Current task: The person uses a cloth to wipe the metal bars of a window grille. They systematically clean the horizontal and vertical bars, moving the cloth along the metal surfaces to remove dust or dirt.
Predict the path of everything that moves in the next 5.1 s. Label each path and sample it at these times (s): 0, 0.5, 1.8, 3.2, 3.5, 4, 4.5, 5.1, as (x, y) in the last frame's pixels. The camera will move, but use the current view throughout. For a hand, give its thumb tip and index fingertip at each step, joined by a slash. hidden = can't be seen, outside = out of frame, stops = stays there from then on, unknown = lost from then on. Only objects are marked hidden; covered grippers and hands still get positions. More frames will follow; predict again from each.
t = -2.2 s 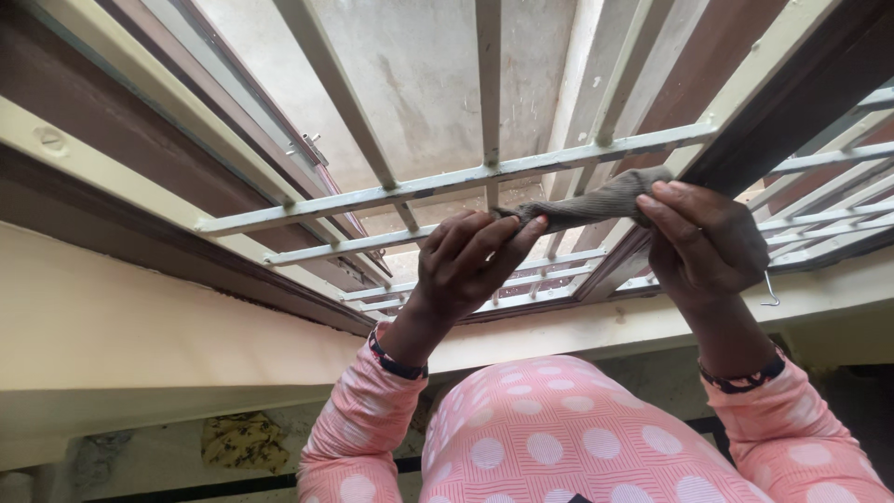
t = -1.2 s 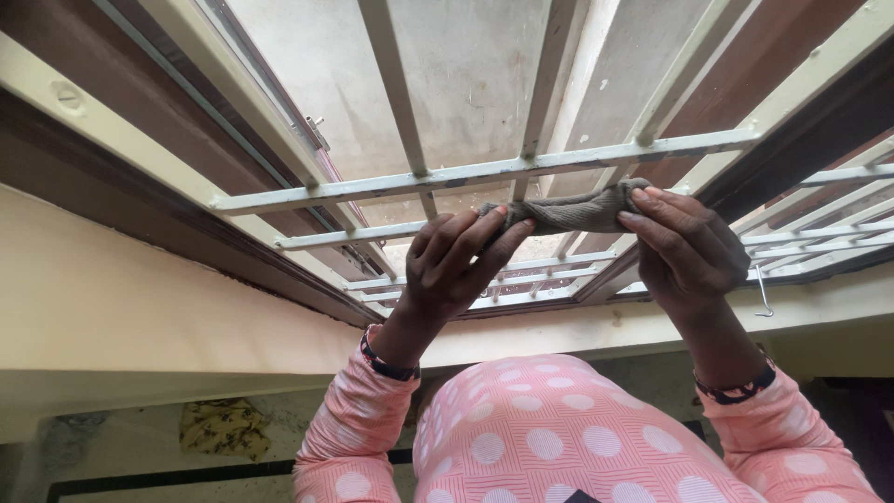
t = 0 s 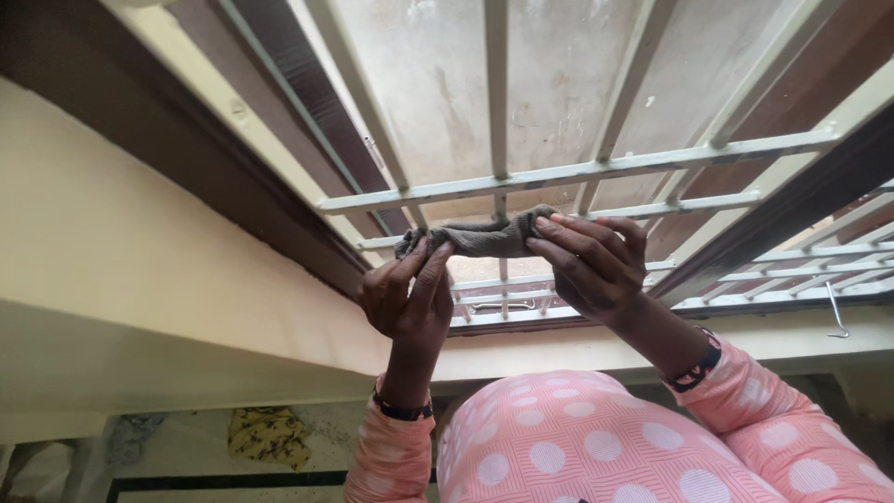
grey cloth: (481, 239) (661, 228) (329, 227) (819, 118) (822, 103) (700, 250) (627, 295) (626, 305)
left hand: (445, 250)/(449, 246) (611, 245)/(638, 226) (296, 248)/(297, 245) (750, 136)/(787, 116) (741, 120)/(807, 74) (656, 272)/(676, 248) (598, 318)/(611, 299) (610, 330)/(614, 304)
right hand: (555, 244)/(536, 241) (706, 228)/(702, 235) (406, 236)/(377, 221) (884, 133)/(888, 117) (857, 130)/(871, 93) (711, 252)/(736, 230) (653, 304)/(655, 291) (633, 328)/(650, 301)

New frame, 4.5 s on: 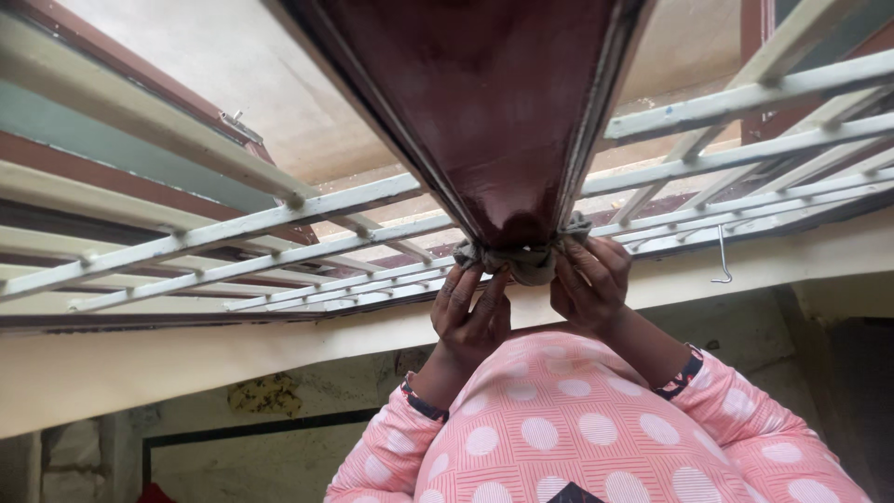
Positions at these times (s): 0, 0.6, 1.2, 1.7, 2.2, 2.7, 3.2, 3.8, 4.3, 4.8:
grey cloth: (525, 260) (541, 260) (560, 223) (754, 166) (758, 176) (676, 193) (704, 167) (742, 153) (841, 124) (624, 175)
left hand: (495, 288)/(503, 269) (523, 290)/(523, 263) (570, 252)/(549, 222) (695, 224)/(727, 180) (681, 238)/(712, 195) (648, 262)/(636, 222) (665, 201)/(691, 170) (676, 180)/(698, 158) (799, 156)/(831, 116) (625, 262)/(642, 228)
right hand: (557, 264)/(556, 251) (555, 281)/(567, 252) (580, 238)/(594, 210) (773, 174)/(803, 145) (790, 168)/(815, 145) (691, 188)/(727, 147) (708, 187)/(719, 169) (828, 141)/(822, 129) (818, 176)/(882, 114) (651, 187)/(652, 165)

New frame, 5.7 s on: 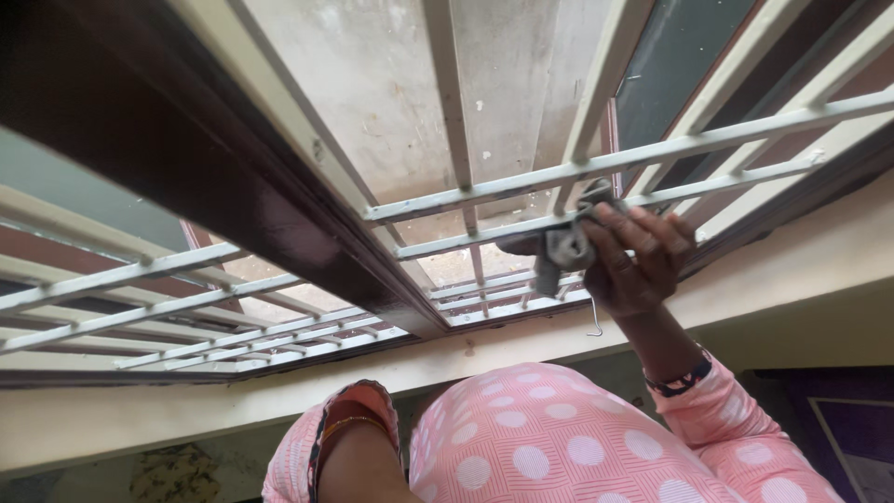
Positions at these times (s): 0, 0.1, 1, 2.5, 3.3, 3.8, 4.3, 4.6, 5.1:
grey cloth: (564, 243) (604, 239) (494, 193) (797, 139) (576, 175) (830, 143) (767, 132) (492, 167) (499, 210)
left hand: (383, 320)/(355, 287) (385, 307)/(355, 275) (464, 264)/(439, 239) (462, 220)/(459, 186) (447, 228)/(443, 192) (448, 222)/(442, 189) (442, 224)/(437, 185) (437, 211)/(431, 180) (445, 216)/(442, 187)
right hand: (589, 243)/(592, 223) (627, 229)/(639, 210) (484, 226)/(484, 198) (770, 145)/(816, 135) (564, 193)/(582, 187) (807, 135)/(842, 105) (748, 140)/(772, 111) (482, 206)/(489, 180) (460, 272)/(446, 255)

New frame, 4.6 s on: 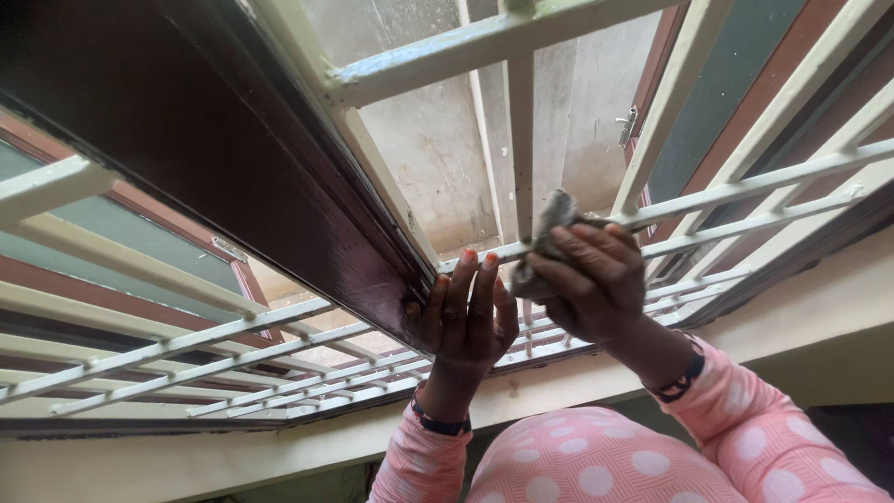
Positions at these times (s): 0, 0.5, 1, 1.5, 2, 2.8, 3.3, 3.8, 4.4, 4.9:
grey cloth: (550, 245) (557, 280) (557, 267) (676, 240) (890, 190) (568, 257) outside (720, 251) (540, 291) outside
left hand: (500, 284)/(495, 258) (509, 289)/(504, 263) (507, 280)/(505, 259) (506, 279)/(501, 258) (513, 285)/(509, 259) (515, 294)/(506, 281) (523, 301)/(522, 293) (523, 299)/(516, 289) (505, 318)/(482, 316) (503, 316)/(514, 290)
right hand: (542, 279)/(549, 257) (523, 338)/(512, 325) (560, 312)/(547, 297) (667, 241)/(682, 229) outside (558, 282)/(561, 270) (893, 199)/outside (696, 249)/(730, 230) (542, 309)/(541, 292) outside

